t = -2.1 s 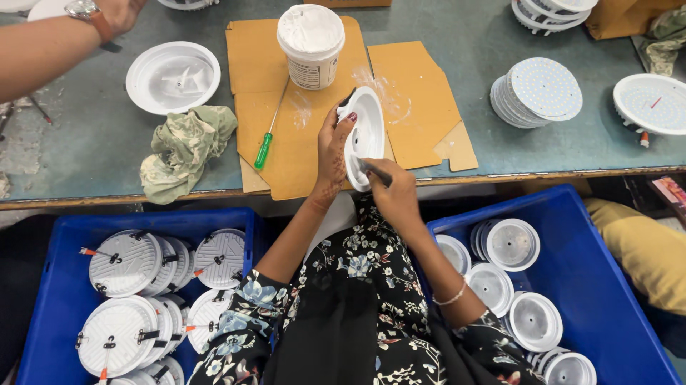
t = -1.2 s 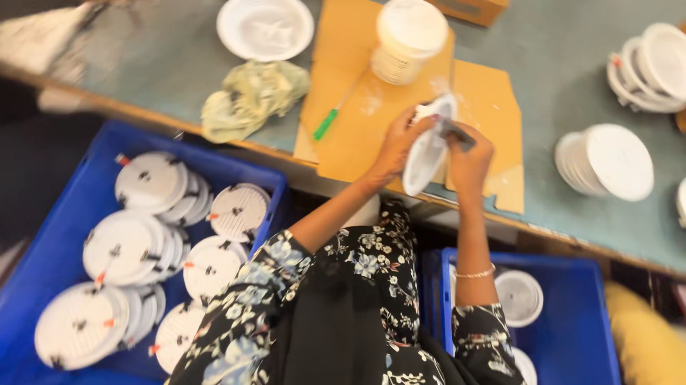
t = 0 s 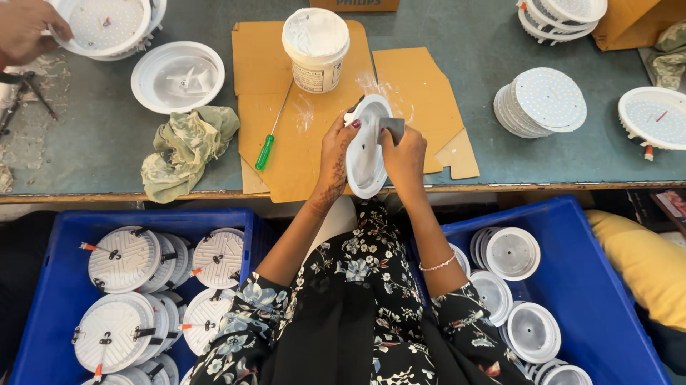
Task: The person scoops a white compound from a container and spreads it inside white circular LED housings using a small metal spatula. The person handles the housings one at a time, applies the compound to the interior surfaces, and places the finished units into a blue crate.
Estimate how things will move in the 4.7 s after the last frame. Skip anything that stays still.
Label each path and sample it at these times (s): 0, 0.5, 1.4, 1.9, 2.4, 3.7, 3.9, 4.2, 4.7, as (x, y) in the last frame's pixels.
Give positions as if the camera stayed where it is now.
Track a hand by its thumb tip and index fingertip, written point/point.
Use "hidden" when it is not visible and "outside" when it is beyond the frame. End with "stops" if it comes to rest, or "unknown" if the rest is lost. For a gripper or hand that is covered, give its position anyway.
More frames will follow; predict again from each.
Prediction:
white round LED housing: (368, 145) (371, 144) (376, 143) (377, 145) (374, 142) (412, 127) stops
small metal spatula: (389, 128) (379, 151) (398, 168) (386, 168) (393, 172) (461, 119) (460, 119) (471, 139) (474, 120)
round flat LED board: (550, 99) (550, 99) (550, 99) (550, 99) (550, 99) (550, 99) (555, 94) (550, 78) (372, 145)
left hand: (354, 123)/(360, 109) (353, 116)/(365, 113) (361, 112)/(373, 112) (360, 117)/(371, 112) (359, 115)/(373, 109) (576, 126)/(562, 61) (584, 117)/(571, 49) (540, 75)/(540, 45) (332, 137)/(380, 114)
right hand: (383, 130)/(387, 131) (380, 152)/(371, 136) (400, 176)/(391, 159) (383, 171)/(381, 155) (401, 174)/(398, 163) (467, 143)/(464, 131) (465, 142)/(463, 130) (466, 136)/(459, 130) (475, 128)/(473, 125)

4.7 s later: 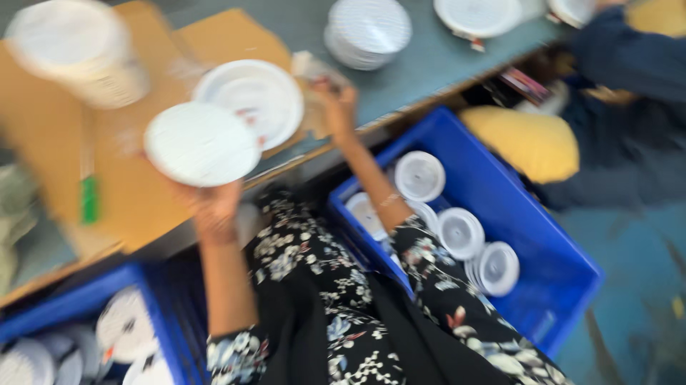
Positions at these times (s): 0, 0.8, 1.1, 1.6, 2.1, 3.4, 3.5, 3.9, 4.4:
small metal spatula: (317, 71) (224, 165) (246, 165) (259, 139) (272, 120) (277, 198) (289, 201) (282, 152) (260, 162)
round flat LED board: (203, 143) (224, 153) (219, 151) (247, 155) (254, 155) (254, 160) (255, 160) (254, 160) (197, 151)
left hand: (140, 156)/(195, 105) (173, 166)/(220, 119) (169, 156)/(212, 116) (219, 148)/(244, 125) (225, 146)/(254, 127) (197, 137)/(256, 123) (195, 138)/(255, 122) (198, 140)/(255, 119) (129, 157)/(193, 117)
right hand: (320, 78)/(320, 75) (240, 179)/(213, 159) (251, 165)/(235, 151) (257, 147)/(243, 129) (265, 126)/(263, 114) (277, 188)/(255, 183) (287, 185)/(267, 183) (290, 152)/(269, 142) (258, 167)/(238, 153)

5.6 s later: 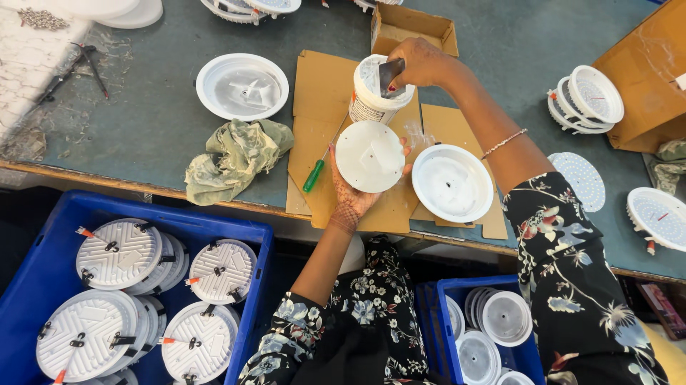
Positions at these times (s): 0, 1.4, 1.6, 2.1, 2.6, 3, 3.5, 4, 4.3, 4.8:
small metal spatula: (390, 77) (427, 112) (444, 150) (464, 229) (472, 213) (475, 215) (478, 197) (484, 196) (488, 169) (470, 230)
round flat LED board: (370, 156) (370, 157) (386, 172) (435, 217) (448, 215) (447, 194) (439, 185) (443, 187) (446, 190) (446, 194)
left hand: (333, 143)/(378, 133) (328, 147)/(379, 132) (341, 160)/(392, 143) (396, 205)/(447, 188) (415, 197)/(451, 184) (415, 172)/(455, 164) (407, 170)/(444, 157) (437, 189)/(433, 158) (427, 184)/(445, 167) (420, 178)/(454, 173)
right hand: (395, 90)/(391, 70) (436, 112)/(432, 100) (455, 153)/(447, 146) (470, 252)/(465, 228) (488, 223)/(480, 204) (480, 222)/(472, 207) (476, 204)/(478, 198) (478, 207)/(478, 200) (482, 175)/(481, 177) (466, 231)/(463, 211)

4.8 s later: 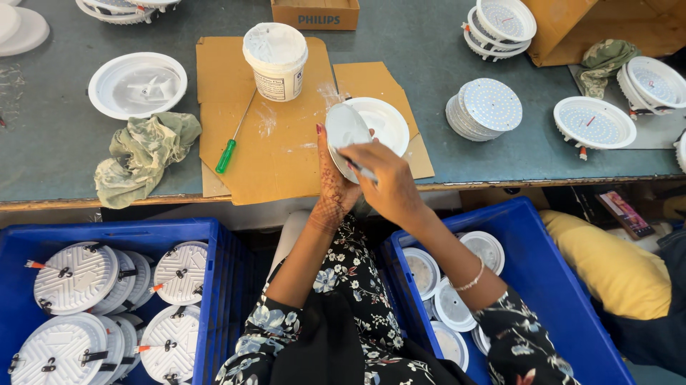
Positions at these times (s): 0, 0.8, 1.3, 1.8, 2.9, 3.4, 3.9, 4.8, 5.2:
white round LED housing: (375, 129) (375, 129) (375, 129) (375, 129) (375, 129) (375, 129) (371, 129) (419, 6) hidden
small metal spatula: (358, 167) (371, 167) (364, 178) (384, 177) (444, 118) (443, 117) (440, 119) (433, 123) (429, 124)
round flat LED board: (349, 142) (347, 149) (344, 147) (347, 141) (375, 128) (378, 128) (373, 128) (419, 5) hidden
left hand: (315, 131)/(357, 121) (305, 129)/(354, 120) (302, 127)/(354, 117) (302, 126)/(348, 108) (402, 152)/(382, 111) (397, 146)/(380, 114) (355, 136)/(333, 122) (414, 20)/(374, 2) (335, 109)/(339, 106)
right hand: (356, 169)/(346, 150) (376, 167)/(364, 156) (370, 179)/(358, 166) (389, 177)/(374, 167) (439, 116)/(456, 111) (438, 113)/(456, 109) unknown

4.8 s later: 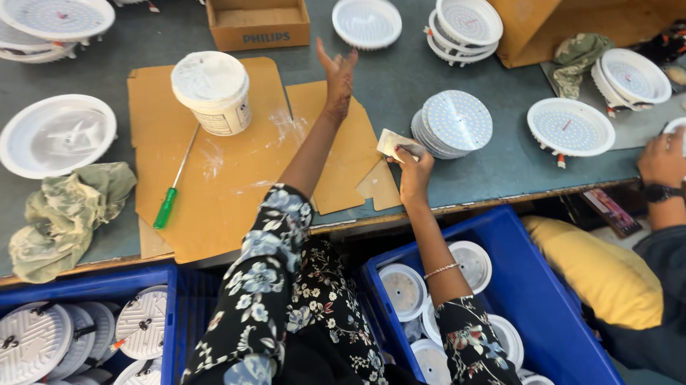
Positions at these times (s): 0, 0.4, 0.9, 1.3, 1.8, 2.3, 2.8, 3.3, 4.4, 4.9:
small metal spatula: (398, 145) (393, 147) (456, 278) outside (449, 377) outside (475, 204) (313, 159) (193, 64) (186, 75)
white round LED housing: (440, 371) (440, 371) (440, 371) (440, 371) (436, 370) (488, 384) (452, 185) (277, 164) (268, 171) (269, 172)
left hand: (362, 39)/(317, 20) (281, 147)/(287, 142) (257, 166)/(264, 158) (254, 167)/(261, 160) (269, 172)/(275, 166) (261, 165)/(266, 159) (237, 160)/(266, 145) (220, 148)/(259, 138) (231, 152)/(256, 143) (232, 152)/(255, 143)
right hand: (397, 146)/(396, 141) (393, 146)/(393, 138) (461, 283)/(464, 277) (457, 377)/(456, 372) (441, 365)/(444, 361) (492, 381)/outside (482, 208)/(482, 205) (317, 151)/(315, 144) (175, 70)/(178, 60) (178, 75)/(169, 62)

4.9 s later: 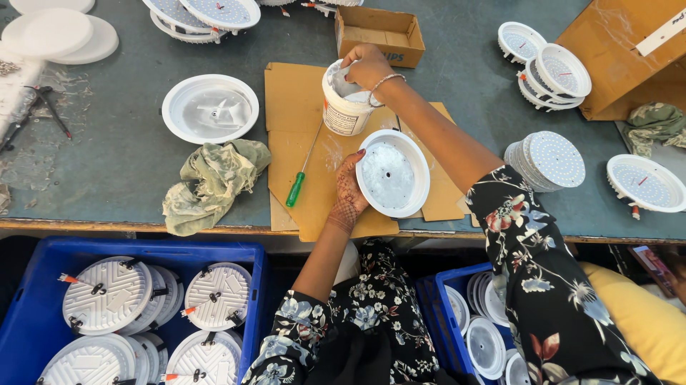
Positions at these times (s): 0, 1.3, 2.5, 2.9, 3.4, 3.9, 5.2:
small metal spatula: (345, 77) (395, 136) (429, 165) (426, 181) (412, 213) (420, 199) (426, 180)
white round LED housing: (392, 173) (380, 163) (428, 188) (428, 191) (418, 187) (424, 188) (421, 198)
left hand: (360, 150)/(378, 146) (345, 153)/(363, 144) (409, 173)/(408, 139) (413, 158)/(417, 142) (396, 144)/(406, 151) (401, 150)/(408, 152) (393, 170)/(392, 152)
right hand: (339, 76)/(335, 64) (402, 151)/(399, 129) (428, 162)/(432, 160) (421, 181)/(419, 165) (425, 226)/(403, 214) (428, 210)/(419, 194) (424, 184)/(418, 172)

